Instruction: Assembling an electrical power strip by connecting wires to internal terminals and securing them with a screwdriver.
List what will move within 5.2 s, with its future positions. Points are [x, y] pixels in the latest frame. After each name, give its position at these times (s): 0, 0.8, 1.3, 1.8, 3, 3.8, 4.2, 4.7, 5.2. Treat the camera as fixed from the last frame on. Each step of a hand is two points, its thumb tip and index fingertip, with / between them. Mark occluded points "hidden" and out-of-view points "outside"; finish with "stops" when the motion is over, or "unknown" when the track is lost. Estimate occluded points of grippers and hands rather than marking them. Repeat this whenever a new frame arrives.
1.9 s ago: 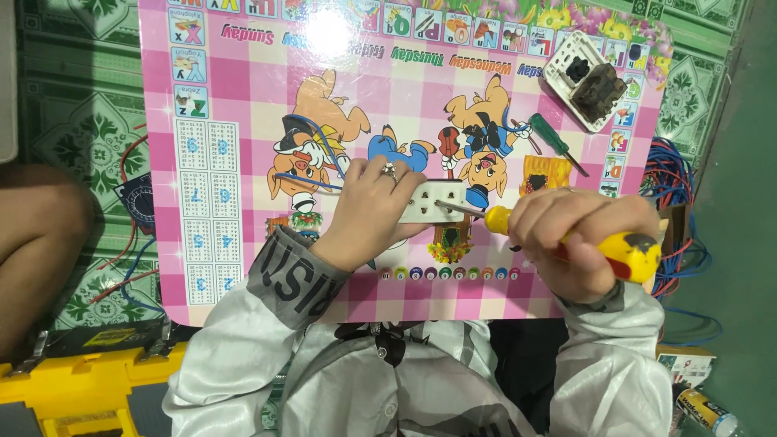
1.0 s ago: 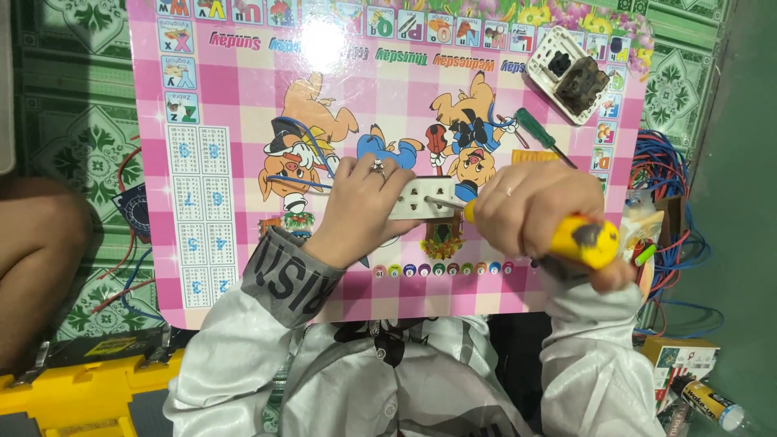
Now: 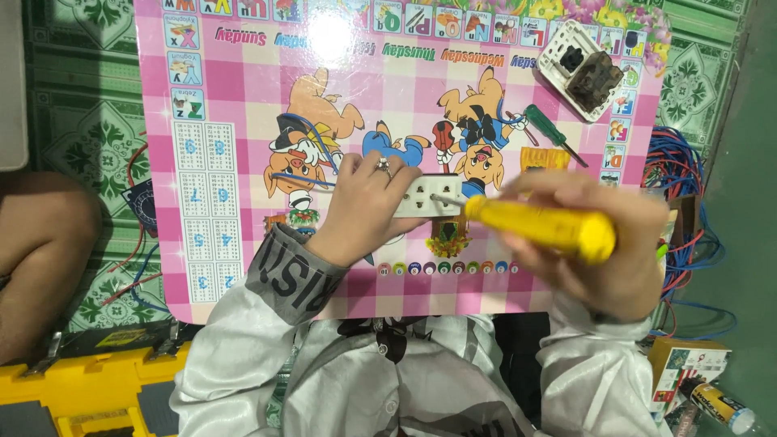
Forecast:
yellow and red screwdriver: [516, 220] [495, 221] [481, 221] [505, 249] [518, 240] [483, 215] [513, 242] [481, 220] [486, 230]
left hand: [424, 221]/[413, 173] [573, 288]/[591, 286] [584, 285]/[598, 255] [555, 280]/[536, 274] [580, 276]/[586, 275] [542, 226]/[550, 232] [543, 282]/[539, 275] [532, 253]/[523, 237] [539, 234]/[515, 204]
right hand: [511, 238]/[565, 195] [477, 263]/[444, 215] [490, 212]/[479, 225] [506, 275]/[499, 239] [546, 265]/[496, 223] [493, 236]/[473, 197] [502, 275]/[489, 219] [482, 263]/[478, 189] [471, 276]/[476, 192]

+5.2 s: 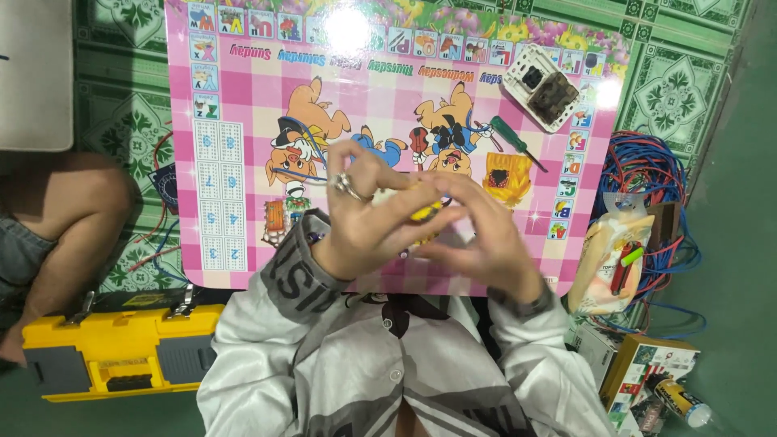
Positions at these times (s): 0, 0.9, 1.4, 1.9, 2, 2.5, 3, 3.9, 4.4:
yellow and red screwdriver: [427, 210] [443, 222] [461, 235] [452, 231] [454, 228] [465, 218] [460, 216] [448, 209] [457, 206]
left hand: [461, 214]/[440, 189] [446, 238]/[472, 214] [482, 234]/[469, 196] [454, 238]/[469, 223] [465, 238]/[485, 201] [466, 230]/[466, 196] [436, 218]/[446, 185] [456, 231]/[458, 200] [396, 214]/[403, 175]
right hand: [419, 247]/[429, 181] [450, 222]/[432, 198] [401, 234]/[403, 222] [422, 259]/[381, 244] [418, 289]/[396, 222] [415, 313]/[419, 203] [359, 234]/[351, 189] [428, 225]/[456, 209] [453, 244]/[479, 200]

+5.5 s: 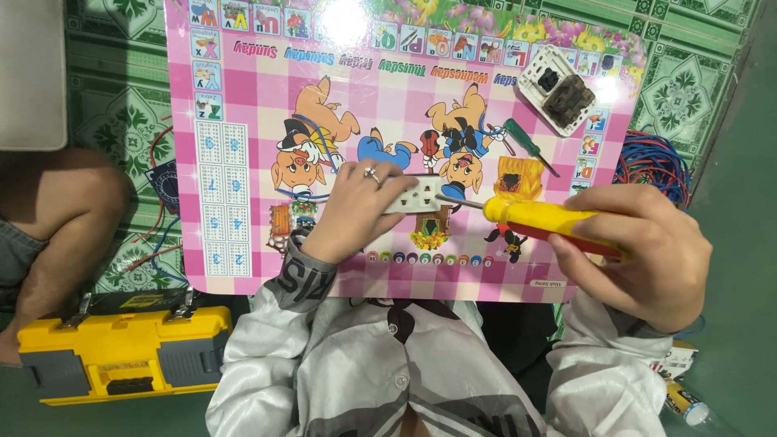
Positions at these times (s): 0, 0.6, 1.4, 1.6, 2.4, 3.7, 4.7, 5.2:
white power strip with blue leads: [401, 194] [399, 195] [441, 231] [442, 232] [397, 220] [330, 207] [317, 214] [265, 163]
yellow and red screwdriver: [534, 218] [546, 240] [523, 244] [526, 248] [570, 220] [444, 173] [406, 173] [406, 173]
left hand: [402, 213]/[411, 184] [385, 201]/[386, 184] [417, 264]/[402, 217] [419, 264]/[406, 218] [399, 235]/[394, 211] [307, 192]/[309, 188] [353, 226]/[362, 213] [341, 199]/[348, 186]
right hand: [553, 241]/[579, 229] [553, 242]/[582, 237] [461, 256]/[504, 242] [462, 257]/[501, 240] [568, 195]/[592, 202] [435, 206]/[443, 193] [546, 116]/[574, 86] [568, 113]/[583, 94]

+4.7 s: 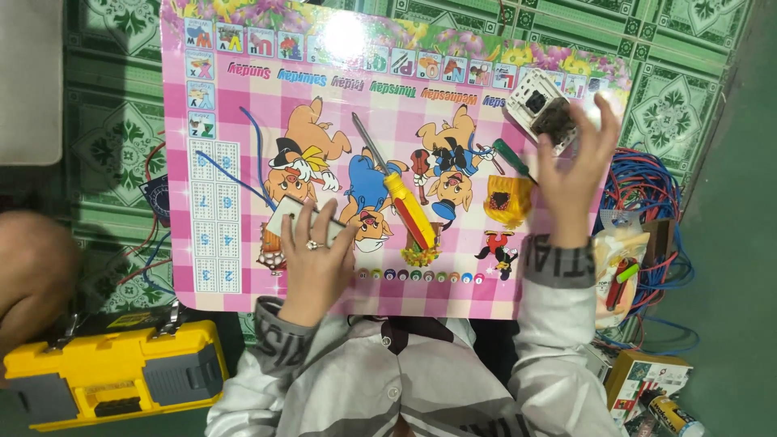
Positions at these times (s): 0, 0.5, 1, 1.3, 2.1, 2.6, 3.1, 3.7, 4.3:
white power strip with blue leads: [306, 231] [254, 171] stops
yellow and red screwdriver: [398, 189] [398, 189] [394, 129] [298, 57] [300, 49] [295, 25] [312, 45] [339, 72] [363, 105]
white socket plate with dark terminal block: [543, 112] [544, 110] [545, 109] [547, 111] [558, 121] [401, 195] [402, 194] stops
left hand: [345, 241]/[353, 228] [332, 214]/[339, 201] [420, 164]/[426, 147] [296, 62]/[320, 48] [358, 107]/[347, 36] [310, 84]/[303, 23] [346, 63]/[352, 41] [366, 79]/[376, 52] [392, 189]/[395, 166]
right hand: [536, 134]/[562, 106] [556, 131]/[570, 113] [541, 133]/[568, 105] [542, 134]/[574, 101] [535, 154]/[586, 109] [412, 225]/[413, 177] [501, 166]/[495, 162] [553, 141]/[544, 137] [473, 150]/[477, 145]

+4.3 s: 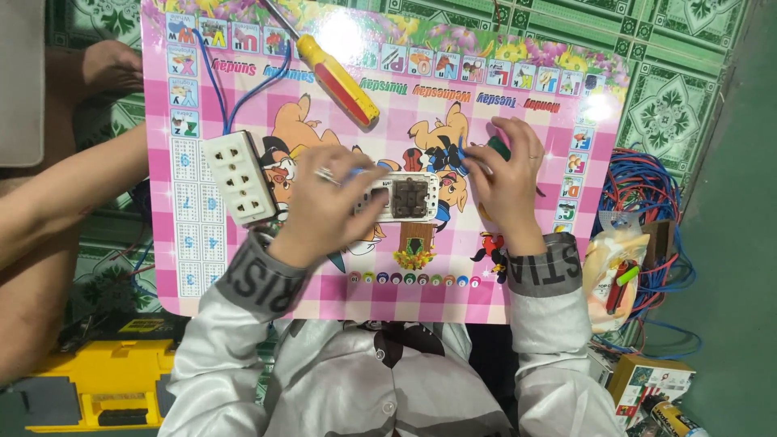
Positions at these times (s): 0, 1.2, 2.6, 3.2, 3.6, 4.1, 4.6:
short blue wire piece: [463, 151] [407, 209] [403, 212] [403, 209] [402, 210] [409, 208] [407, 203]
left hand: [382, 194]/[385, 170] [399, 226]/[397, 193] [386, 217]/[398, 177] [387, 217]/[400, 176] [396, 225]/[403, 185] [403, 209]/[399, 205] [400, 220]/[407, 181]
right hand: [466, 153]/[470, 148] [417, 208]/[417, 206] [409, 211]/[413, 209] [410, 209]/[413, 206] [407, 209]/[411, 211] [417, 208]/[423, 203] [422, 202]/[423, 203]

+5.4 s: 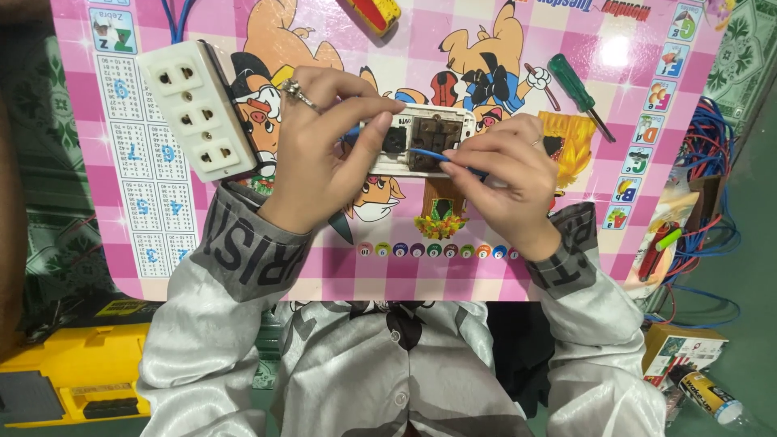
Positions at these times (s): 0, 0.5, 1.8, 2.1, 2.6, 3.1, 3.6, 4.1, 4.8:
short blue wire piece: [431, 154] [425, 150] [413, 153] [411, 142] [407, 139] [409, 140] [414, 151] stops
left hand: [384, 112]/[399, 109] [395, 127]/[406, 125] [400, 132]/[393, 136] [394, 126]/[397, 125] [390, 123]/[398, 123] [390, 124]/[397, 125] [396, 137]/[397, 137] stops
right hand: [442, 157]/[451, 158] [434, 155]/[443, 158] [428, 153]/[424, 150] [422, 148]/[422, 143] [418, 141]/[419, 140] [418, 141]/[419, 138] [421, 154]/[428, 152] [425, 151]/[429, 151] [419, 155]/[435, 163]

